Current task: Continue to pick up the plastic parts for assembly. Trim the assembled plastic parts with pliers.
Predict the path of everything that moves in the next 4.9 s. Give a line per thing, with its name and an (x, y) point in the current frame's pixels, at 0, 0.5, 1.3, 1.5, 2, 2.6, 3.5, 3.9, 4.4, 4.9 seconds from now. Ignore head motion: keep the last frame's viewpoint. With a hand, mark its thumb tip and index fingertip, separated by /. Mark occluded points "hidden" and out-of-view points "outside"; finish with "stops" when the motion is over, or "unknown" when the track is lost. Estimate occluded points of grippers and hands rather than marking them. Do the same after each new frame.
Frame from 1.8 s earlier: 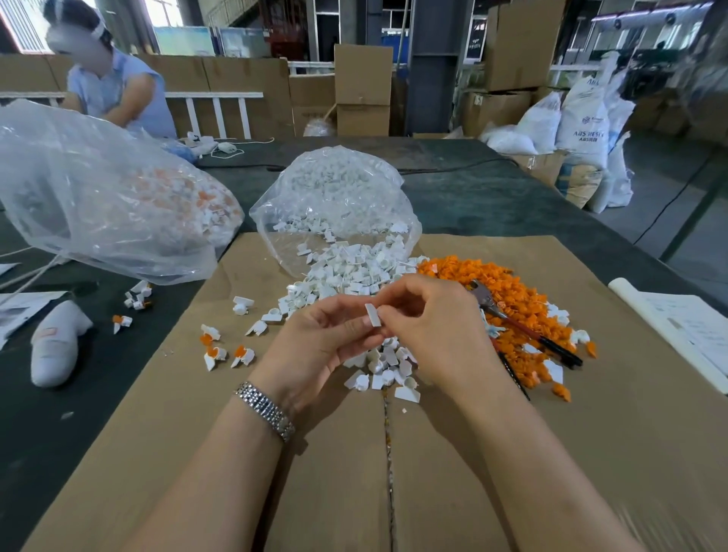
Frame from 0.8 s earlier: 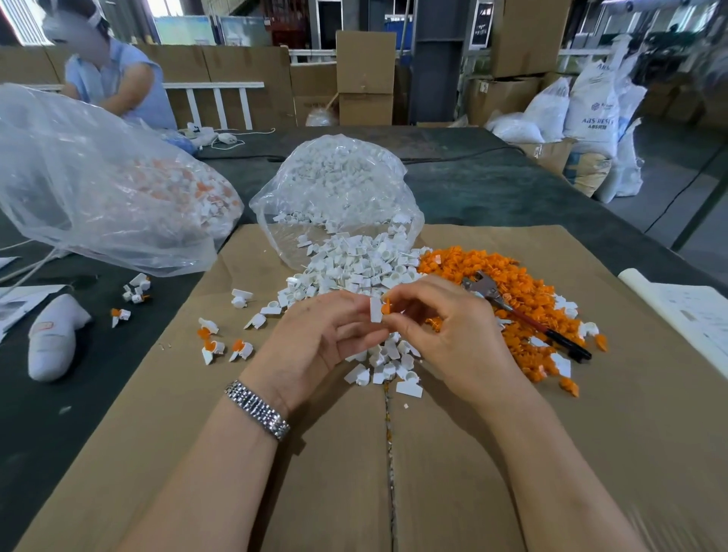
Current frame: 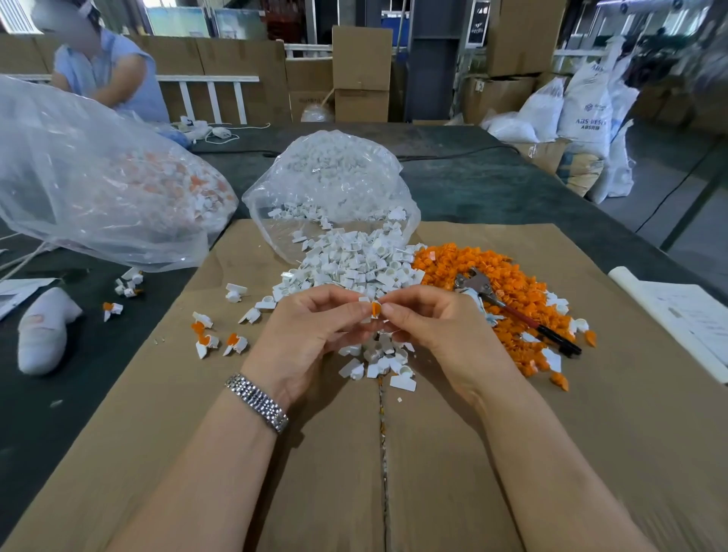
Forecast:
pliers with red and black handles: (512, 312) (512, 312) (480, 300) (479, 300) (428, 306) (378, 337) (396, 340) (466, 301) (464, 296) (505, 321)
white and orange plastic part: (372, 307) (377, 312) (358, 303) (352, 300) (338, 287) (333, 284) (328, 289) (331, 291) (235, 298) (142, 305)
left hand: (373, 310)/(367, 302) (373, 316)/(374, 312) (363, 308)/(361, 305) (359, 305)/(358, 301) (346, 291)/(346, 291) (339, 292)/(340, 291) (331, 286)/(332, 289) (329, 284)/(332, 296) (181, 290)/(162, 277) (289, 300)/(301, 295)
right hand: (384, 308)/(381, 301) (385, 311)/(385, 309) (462, 325)/(502, 311) (476, 310)/(504, 312) (418, 309)/(408, 314) (360, 324)/(368, 350) (374, 292)/(383, 337) (450, 307)/(487, 298) (445, 299)/(477, 276) (401, 320)/(399, 311)

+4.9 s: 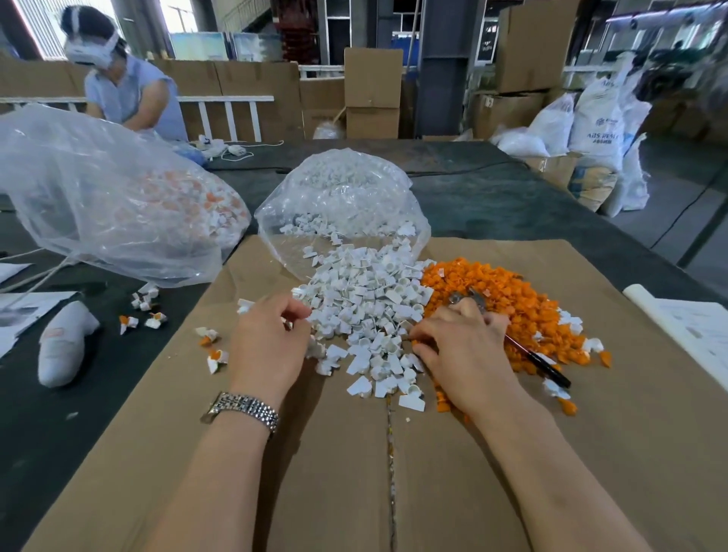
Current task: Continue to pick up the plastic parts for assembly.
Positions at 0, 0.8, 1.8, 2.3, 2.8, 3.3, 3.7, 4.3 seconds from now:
left hand: (299, 316)/(310, 311) (355, 353)/(350, 350) (391, 338)/(384, 323) (399, 333)/(389, 310) (392, 331)/(391, 300) (389, 327)/(394, 306) (393, 332)/(384, 336) (388, 332)/(382, 335)
right hand: (410, 337)/(408, 328) (419, 320)/(422, 317) (399, 319)/(395, 313) (397, 318)/(397, 313) (396, 331)/(389, 305) (394, 334)/(394, 312) (387, 344)/(389, 324) (398, 330)/(394, 322)

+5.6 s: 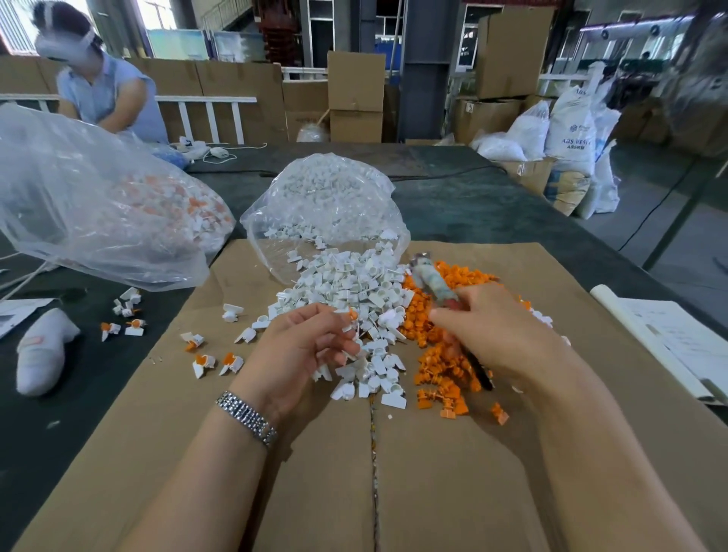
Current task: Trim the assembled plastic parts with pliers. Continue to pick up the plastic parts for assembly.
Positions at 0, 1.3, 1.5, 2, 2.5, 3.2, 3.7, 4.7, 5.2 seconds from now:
pliers with red and black handles: (449, 313) (387, 375) (381, 366) (445, 315) (460, 314) (491, 331) stops
white and orange plastic part: (350, 315) (345, 324) (346, 323) (322, 322) (161, 353) stops
white and orange plastic part: hidden hidden hidden hidden hidden hidden (348, 318) (368, 317) (368, 315)
left hand: (356, 320)/(349, 324) (343, 328)/(344, 335) (343, 325)/(342, 331) (311, 312)/(311, 333) (290, 329)/(291, 326) (321, 324)/(322, 319) (344, 324)/(345, 316) (376, 331)/(358, 312) (374, 330)/(366, 302)
right hand: (430, 313)/(434, 319) (355, 354)/(379, 387) (356, 354)/(383, 386) (422, 310)/(448, 322) (439, 324)/(480, 307) (395, 342)/(413, 331) (418, 323)/(416, 325) (377, 310)/(380, 315) (377, 315)/(377, 308)

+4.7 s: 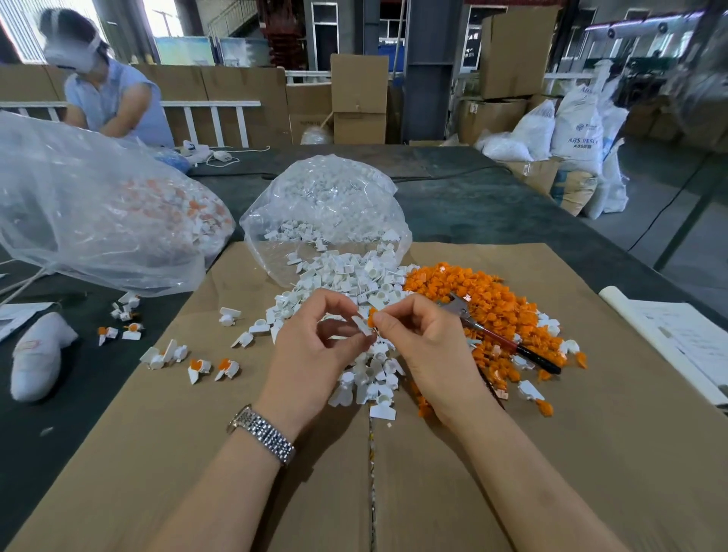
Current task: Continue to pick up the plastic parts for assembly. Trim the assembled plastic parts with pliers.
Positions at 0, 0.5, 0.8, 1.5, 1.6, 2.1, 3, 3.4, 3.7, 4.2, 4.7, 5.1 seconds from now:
pliers with red and black handles: (491, 335) (491, 335) (491, 335) (491, 335) (491, 335) (491, 335) (491, 335) (462, 321) (462, 329) (406, 346) (383, 366) (372, 365)
white and orange plastic part: (366, 321) (367, 319) (369, 319) (366, 324) (363, 325) (365, 328) (371, 332) (351, 323) (345, 319) (333, 309) (336, 316) (332, 321)
left hand: (374, 336)/(356, 315) (372, 334)/(364, 306) (372, 331)/(367, 318) (361, 331)/(356, 329) (363, 333)/(358, 332) (365, 329)/(360, 331) (369, 335)/(367, 335) (357, 326)/(349, 325) (349, 322)/(343, 320) (335, 315)/(337, 315) (337, 322)/(332, 323) (337, 325)/(336, 325)
right hand: (375, 313)/(379, 319) (375, 319)/(375, 312) (374, 325)/(371, 308) (369, 334)/(365, 307) (369, 334)/(365, 311) (371, 336)/(366, 317) (381, 328)/(373, 321) (435, 327)/(471, 309) (449, 339)/(481, 344) (402, 352)/(394, 354) (366, 358)/(373, 377) (340, 351)/(371, 377)

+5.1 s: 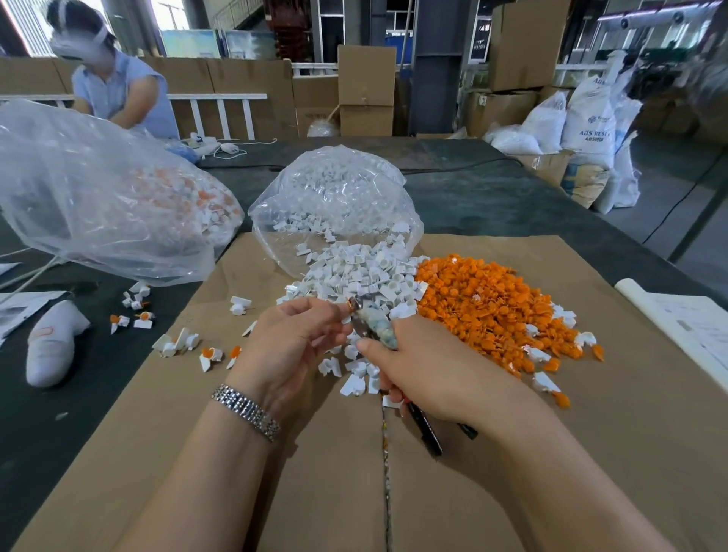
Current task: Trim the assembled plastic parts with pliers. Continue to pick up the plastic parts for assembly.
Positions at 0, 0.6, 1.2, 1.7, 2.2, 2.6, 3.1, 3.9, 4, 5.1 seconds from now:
pliers with red and black handles: (389, 351) (402, 360) (459, 314) (511, 340) stops
white and orange plastic part: (347, 307) (354, 304) (356, 308) (361, 312) (373, 318) (289, 304) (186, 315) stops
white and orange plastic part: hidden hidden hidden hidden hidden hidden hidden (312, 313) (321, 311) (380, 308)
left hand: (350, 313)/(349, 312) (343, 300)/(342, 308) (347, 299)/(347, 311) (353, 301)/(355, 316) (361, 310)/(367, 315) (274, 293)/(276, 302) (267, 305)/(273, 303) (315, 315)/(319, 300) (322, 312)/(325, 293) (366, 319)/(375, 306)
right hand: (354, 339)/(385, 365) (367, 324)/(380, 361) (435, 326)/(474, 307) (362, 321)/(369, 317) (372, 318)/(377, 326) (462, 288)/(451, 282) (406, 320)/(407, 320) (403, 312)/(405, 307) (403, 309)/(412, 312) (390, 294)/(386, 291)

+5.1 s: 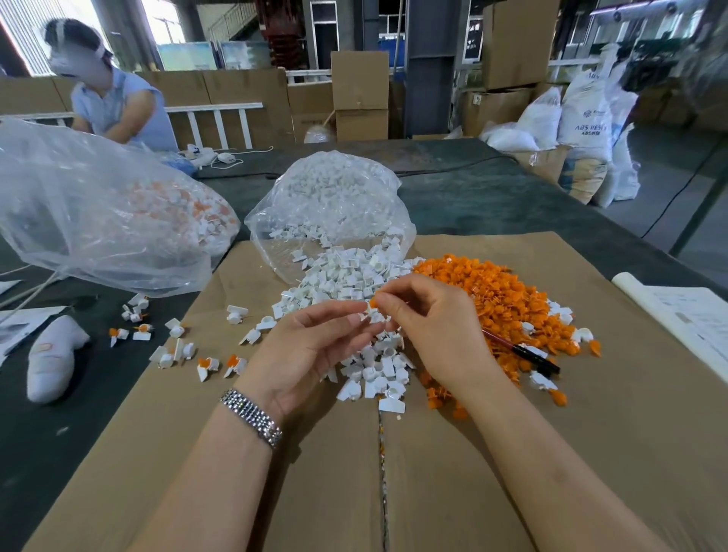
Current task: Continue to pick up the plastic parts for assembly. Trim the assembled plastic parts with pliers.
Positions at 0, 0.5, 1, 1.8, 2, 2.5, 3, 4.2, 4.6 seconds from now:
pliers with red and black handles: (500, 340) (500, 340) (500, 340) (500, 340) (500, 340) (500, 340) (500, 340) (395, 349) (381, 354)
white and orange plastic part: (373, 312) (358, 300) (364, 310) (361, 309) (361, 311) (361, 313) (364, 317) (341, 301) (341, 302)
left hand: (359, 323)/(368, 310) (353, 323)/(349, 305) (368, 322)/(360, 306) (363, 320)/(360, 298) (368, 317)/(361, 300) (361, 320)/(351, 320) (365, 320)/(358, 319) (343, 305)/(343, 304) (340, 309)/(339, 309)
right hand: (382, 297)/(379, 295) (374, 296)/(373, 296) (373, 306)/(374, 308) (369, 316)/(361, 294) (369, 321)/(362, 296) (371, 323)/(360, 301) (372, 316)/(367, 312) (393, 356)/(395, 355) (373, 353)/(377, 361)

